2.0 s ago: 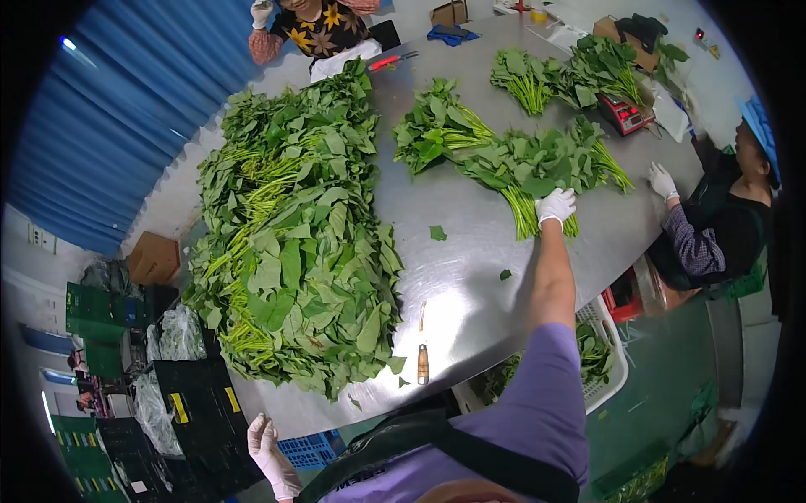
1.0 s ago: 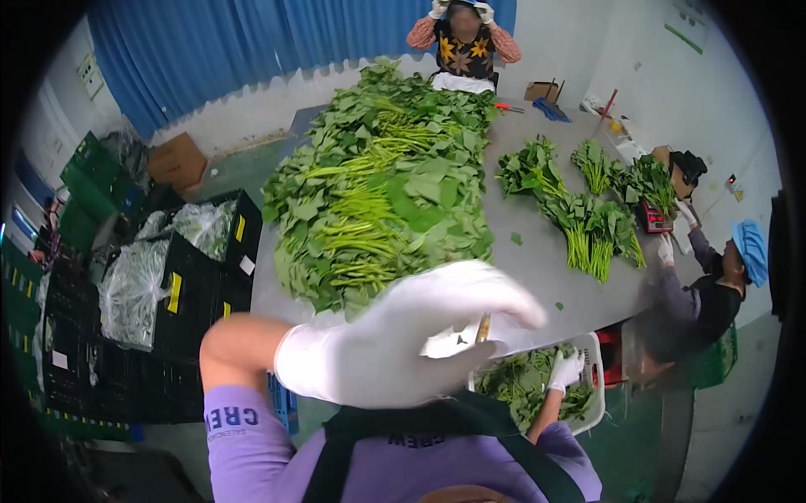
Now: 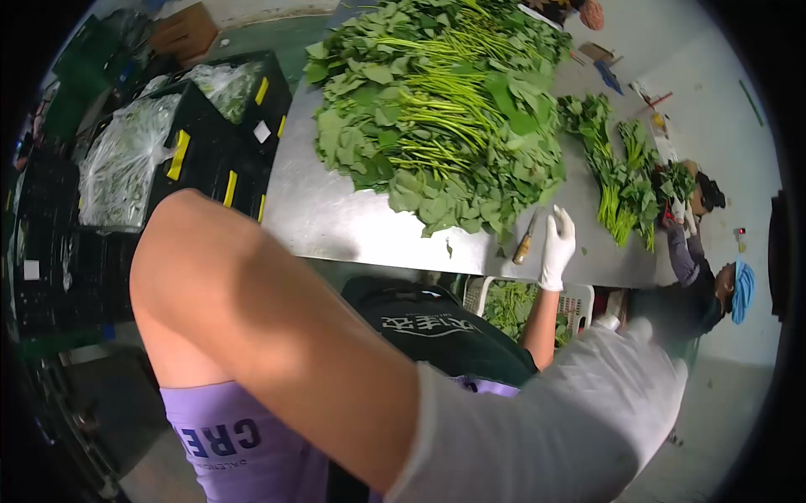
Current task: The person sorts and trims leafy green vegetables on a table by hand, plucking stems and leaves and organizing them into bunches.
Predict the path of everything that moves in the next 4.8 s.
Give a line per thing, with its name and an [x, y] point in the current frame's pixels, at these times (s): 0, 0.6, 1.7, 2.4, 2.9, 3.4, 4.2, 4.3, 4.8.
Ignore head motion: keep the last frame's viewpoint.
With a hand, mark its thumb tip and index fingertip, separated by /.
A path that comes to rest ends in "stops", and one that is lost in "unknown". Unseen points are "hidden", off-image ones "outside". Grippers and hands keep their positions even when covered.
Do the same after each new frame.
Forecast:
wooden-handled knife: [526, 238] [526, 238] [553, 224] [313, 204] [321, 208] stops
large armful of untrimmed leafy stems: [472, 119] [472, 119] [472, 119] [472, 119] [472, 119] [472, 119] [471, 140] stops
left hand: [624, 454]/[658, 425] [391, 226]/[395, 223] [423, 248]/[431, 243] [331, 234]/[329, 237] [328, 235]/[311, 233] [428, 111]/[420, 94] [509, 156]/[499, 122] [506, 154]/[498, 119] [486, 78]/[453, 65]
right hand: [551, 219]/[558, 210] [484, 230]/[486, 221] [548, 225]/[550, 219] [389, 237]/[392, 224] [537, 176]/[550, 170] [538, 272]/[545, 276] [502, 190]/[481, 178] [499, 188]/[476, 177] [502, 180]/[482, 177]

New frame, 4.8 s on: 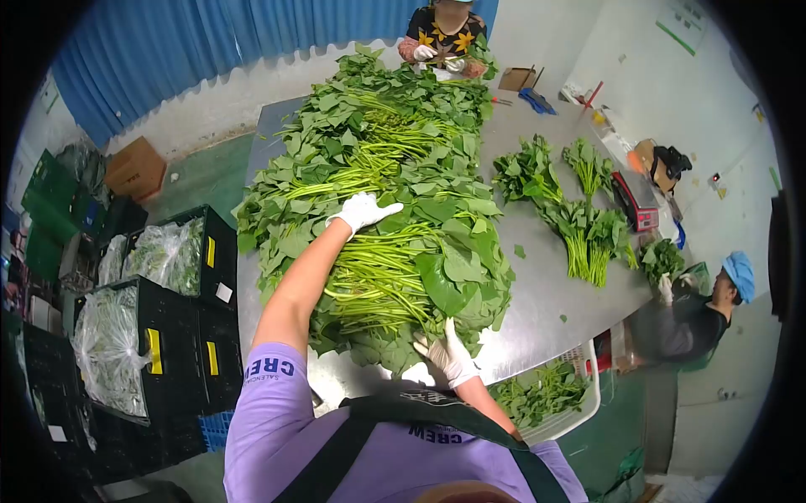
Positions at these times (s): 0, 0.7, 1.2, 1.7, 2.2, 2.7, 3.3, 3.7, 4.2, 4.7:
large armful of untrimmed leafy stems: [416, 270] [469, 210] [469, 224] [457, 255] [468, 247] stops
small bunch of long leafy stems: hidden hidden hidden hidden [491, 290] [520, 258] [540, 275] [577, 327] [559, 330] [548, 305]
left hand: [402, 210]/[368, 199] [459, 235]/[429, 221] [509, 293]/[478, 258] [431, 313]/[428, 308] [430, 370]/[435, 364] [416, 373]/[418, 369] [505, 339]/[510, 327] [563, 368]/[560, 357] [560, 364]/[562, 351] [548, 338]/[549, 324]
right hand: [448, 317]/[430, 313] [511, 194]/[500, 194] [515, 230]/[504, 235] [527, 257]/[528, 256] [474, 338]/[474, 337] [551, 324]/[540, 323] [532, 376]/[519, 370] [553, 375]/[546, 370] [564, 399]/[560, 396] [556, 393]/[546, 385]

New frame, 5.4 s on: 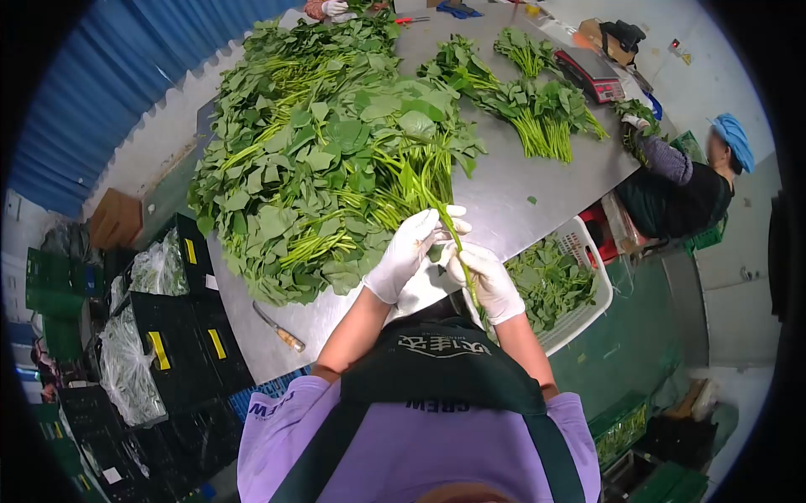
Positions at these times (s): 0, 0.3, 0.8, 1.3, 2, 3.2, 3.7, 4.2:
small bunch of long leafy stems: [426, 189] [462, 190] [503, 213] [514, 230] [544, 240] [481, 197] [315, 212] [295, 243]
left hand: [436, 215]/[460, 213] [456, 234]/[462, 230] [487, 256]/[492, 250] [498, 247]/[503, 246] [516, 257]/[521, 246] [491, 210]/[498, 214] [315, 216]/[332, 207] [320, 226]/[333, 213]
right hand: [463, 251]/[446, 256] [470, 258]/[454, 262] [508, 232]/[502, 231] [512, 246]/[510, 243] [521, 257]/[516, 252] [522, 254]/[515, 253] [441, 215]/[440, 211] [433, 233]/[431, 238]

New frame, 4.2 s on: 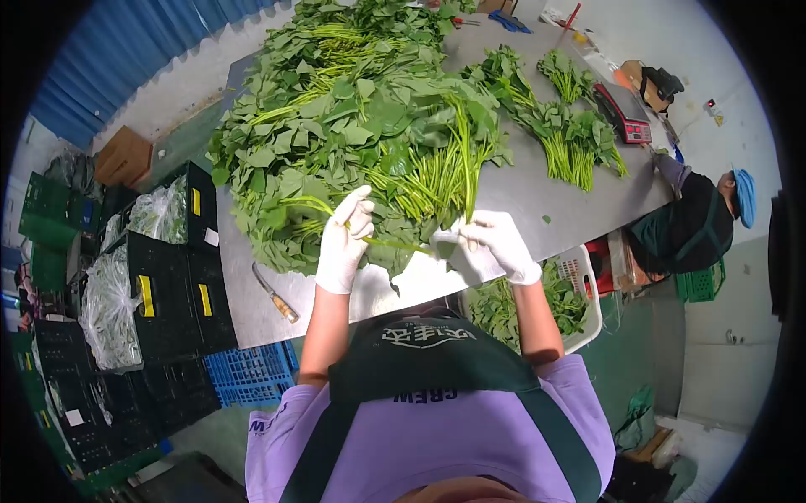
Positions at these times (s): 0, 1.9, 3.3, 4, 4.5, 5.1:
small bunch of long leafy stems: [321, 210] [338, 159] [365, 178] [401, 182] [415, 199] [233, 217]
left hand: [351, 199]/[366, 189] [384, 165]/[382, 159] [406, 192]/[412, 187] [447, 208]/[449, 198] [459, 232]/[463, 223] [277, 197]/[275, 188]
right hand: [463, 229]/[459, 233] [527, 311]/[539, 301] [449, 247]/[453, 246] [540, 258]/[532, 250] [495, 263]/[489, 258] [557, 204]/[548, 199]

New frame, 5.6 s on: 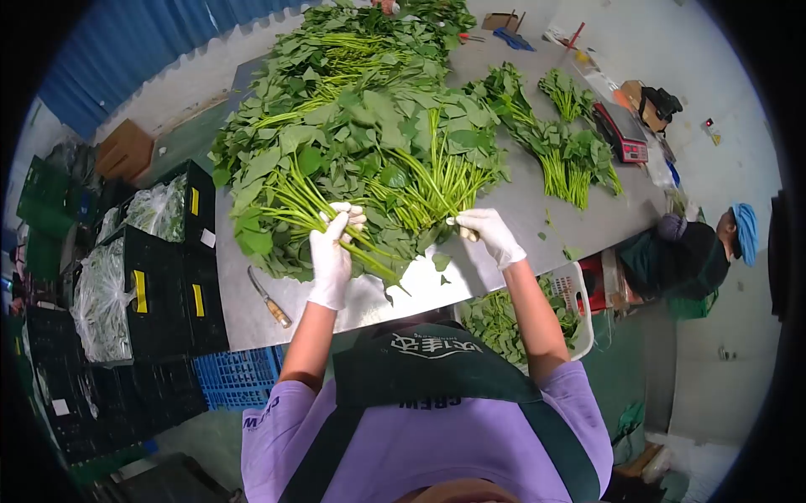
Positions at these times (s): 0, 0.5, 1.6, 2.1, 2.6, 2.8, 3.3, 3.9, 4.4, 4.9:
small bunch of long leafy stems: [306, 211] [390, 195] [398, 193] [347, 189] [374, 191] [422, 189] [496, 211] [508, 198] [477, 208] [313, 177]
thin stalk with broad leaves: hidden hidden hidden hidden hidden hidden hidden [555, 205] [545, 213] [531, 287]
left hand: [344, 215]/[346, 208] [430, 217]/[431, 207] [442, 218]/[436, 214] [379, 201]/[379, 198] [413, 211]/[412, 206] [458, 219]/[457, 210] [511, 252]/[509, 237] [521, 236]/[516, 222] [499, 243]/[495, 235] [351, 195]/[343, 184]
right hand: [460, 221]/[457, 224] [457, 264]/[448, 265] [508, 254]/[503, 250] [446, 212]/[448, 228] [486, 228]/[487, 227] [478, 239]/[482, 237] [513, 293]/[521, 286] [653, 314]/[654, 305] [525, 230]/[516, 232] [512, 307]/[523, 296]

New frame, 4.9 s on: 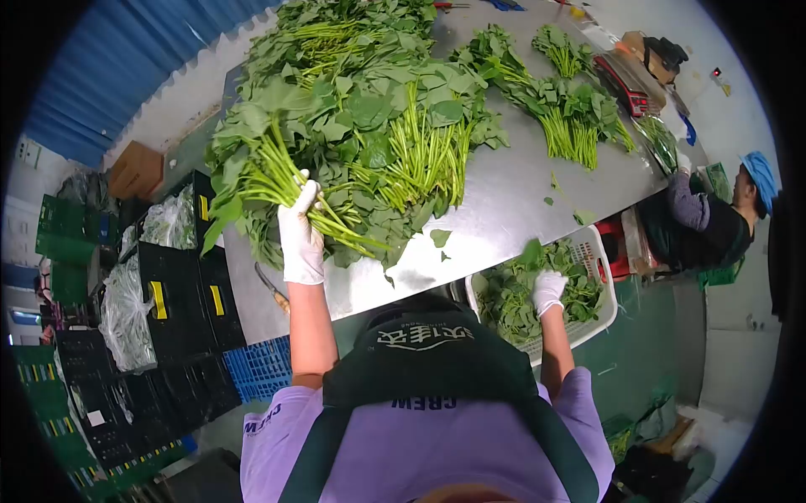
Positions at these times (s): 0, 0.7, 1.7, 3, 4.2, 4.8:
small bunch of long leafy stems: [277, 174] [267, 193] [361, 179] [252, 218] [347, 163] [327, 163]
left hand: [314, 184]/[308, 174] [284, 195]/[289, 189] [413, 207]/[409, 199] [290, 213]/[289, 208] [388, 179]/[387, 165] [379, 176]/[368, 164]
right hand: [516, 281]/[528, 267] [423, 160]/[437, 165] [446, 222]/[438, 220] [430, 150]/[438, 153] [465, 232]/[453, 226] [548, 233]/[539, 219]

